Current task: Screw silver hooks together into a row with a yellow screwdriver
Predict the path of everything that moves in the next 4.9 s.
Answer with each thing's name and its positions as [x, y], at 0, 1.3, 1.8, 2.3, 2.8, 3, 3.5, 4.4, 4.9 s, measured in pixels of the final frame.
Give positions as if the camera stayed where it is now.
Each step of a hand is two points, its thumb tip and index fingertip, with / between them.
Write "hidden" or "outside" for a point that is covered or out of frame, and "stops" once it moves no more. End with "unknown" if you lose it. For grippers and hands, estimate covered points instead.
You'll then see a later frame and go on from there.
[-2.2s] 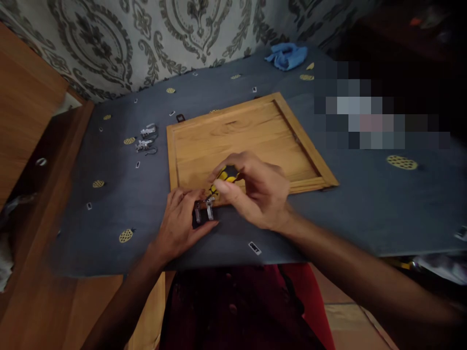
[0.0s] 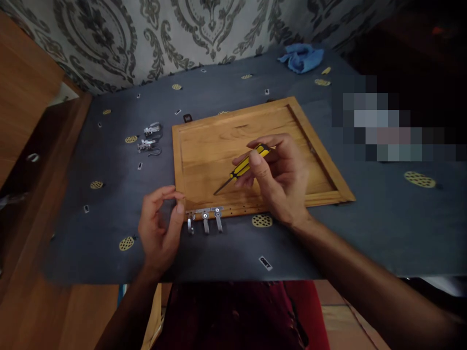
yellow and black screwdriver: [242, 168] [251, 168] stops
silver metal hook: [152, 152] [152, 152] [145, 156] [147, 157] [144, 156] [142, 156] [158, 163] [189, 184] [195, 188]
left hand: [179, 202]/[174, 189] [152, 156]/[145, 149] [152, 158]/[146, 151] [140, 162]/[148, 148] [148, 160]/[144, 153] [147, 159]/[142, 152] [159, 159]/[159, 158] [187, 173]/[189, 181] [188, 175]/[191, 181]
right hand: [247, 152]/[249, 148] [234, 168]/[225, 167] [240, 162]/[231, 162] [234, 164]/[227, 164] [232, 165]/[225, 164] [232, 166]/[225, 165] [219, 181]/[209, 178] [210, 191]/[204, 191] [207, 192]/[205, 197]

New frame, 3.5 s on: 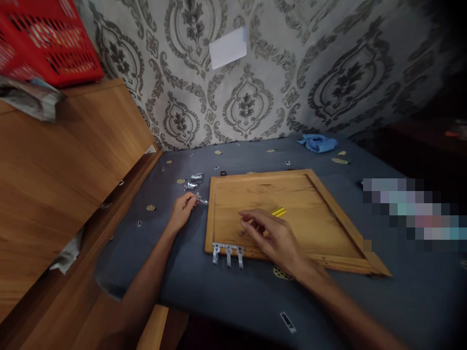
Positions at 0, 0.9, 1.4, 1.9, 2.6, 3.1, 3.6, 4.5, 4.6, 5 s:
silver metal hook: [201, 200] [225, 216] [228, 219] [236, 216] [239, 215] [239, 219] [251, 238] [254, 253] stops
left hand: [200, 198]/[199, 197] [222, 210]/[221, 218] [222, 212]/[223, 219] [235, 225]/[232, 207] [241, 220]/[235, 203] [242, 225]/[235, 204] [252, 250]/[247, 220] [255, 267]/[256, 245] stops
right hand: [244, 221]/[237, 217] [237, 228]/[232, 227] [235, 229]/[232, 233] [238, 225]/[238, 229] [237, 228]/[239, 228] [238, 231]/[238, 229] [260, 215]/[250, 211] [256, 231]/[248, 233] stops

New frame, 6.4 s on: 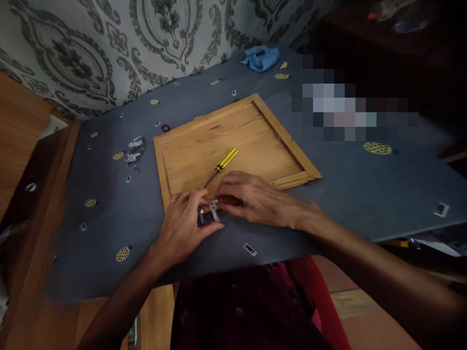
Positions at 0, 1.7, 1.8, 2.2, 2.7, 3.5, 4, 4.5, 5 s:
silver metal hook: [215, 210] [213, 201] [214, 201] [213, 200] [213, 205] stops
right hand: [218, 204]/[211, 203] [224, 204]/[217, 205] [224, 205]/[214, 206] [226, 196]/[219, 199] [237, 166]/[233, 167] [244, 150]/[236, 156] [236, 162]/[232, 165] [232, 169]/[229, 170] [228, 181]/[219, 180]

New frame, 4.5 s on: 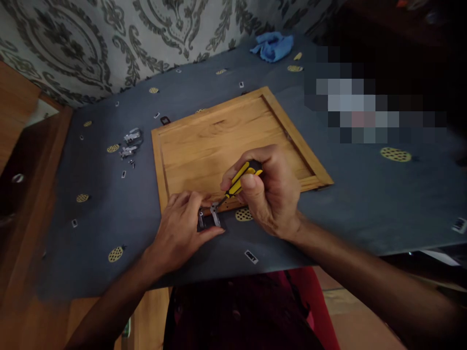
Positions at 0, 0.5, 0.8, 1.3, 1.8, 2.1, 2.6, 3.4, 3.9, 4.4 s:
silver metal hook: [215, 214] [216, 214] [218, 211] [217, 210] [217, 208] [216, 206] [216, 207] [216, 208] [217, 206] [219, 205]
left hand: [220, 226]/[212, 201] [219, 223]/[212, 202] [218, 224]/[210, 196] [219, 225]/[212, 196] [220, 224]/[215, 199] [221, 223]/[216, 199] [221, 223]/[214, 200] [225, 224]/[213, 205] [226, 226]/[212, 199] [161, 178]/[157, 174]
right hand: [241, 175]/[236, 174] [235, 189]/[225, 186] [234, 190]/[223, 192] [229, 190]/[223, 200] [229, 192]/[225, 199] [229, 196]/[224, 199] [229, 195]/[224, 199] [229, 188]/[225, 196] stops

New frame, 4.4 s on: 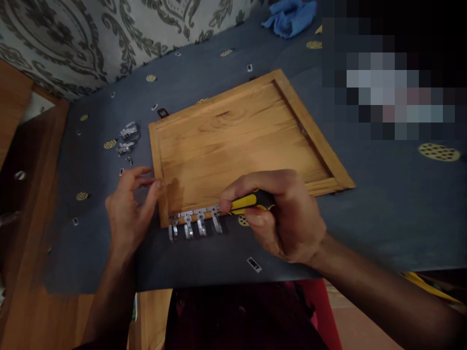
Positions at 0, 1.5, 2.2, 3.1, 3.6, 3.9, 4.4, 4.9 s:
left hand: [156, 179]/[152, 175] [222, 231]/[217, 206] [222, 227]/[210, 201] [224, 228]/[210, 205] [227, 230]/[211, 204] [226, 229]/[211, 204] [219, 230]/[204, 199] [143, 184]/[135, 178]

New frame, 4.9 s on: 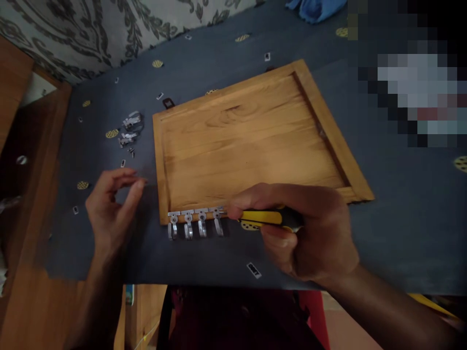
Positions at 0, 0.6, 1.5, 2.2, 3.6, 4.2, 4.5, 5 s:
yellow and black screwdriver: [260, 218] [257, 212] [246, 227] [245, 217] [251, 224] [254, 228] [257, 226] [260, 231]
left hand: [144, 179]/[135, 172] [114, 163]/[112, 163] [133, 155]/[126, 148] [131, 159]/[123, 152] [173, 186]/[171, 180] [216, 214]/[215, 214] stops
right hand: [240, 212]/[234, 216] [263, 213]/[242, 204] [254, 217]/[237, 217] [252, 208]/[237, 204] [253, 223]/[241, 212] [260, 229]/[240, 208] [260, 229]/[240, 205] [269, 237]/[243, 213]

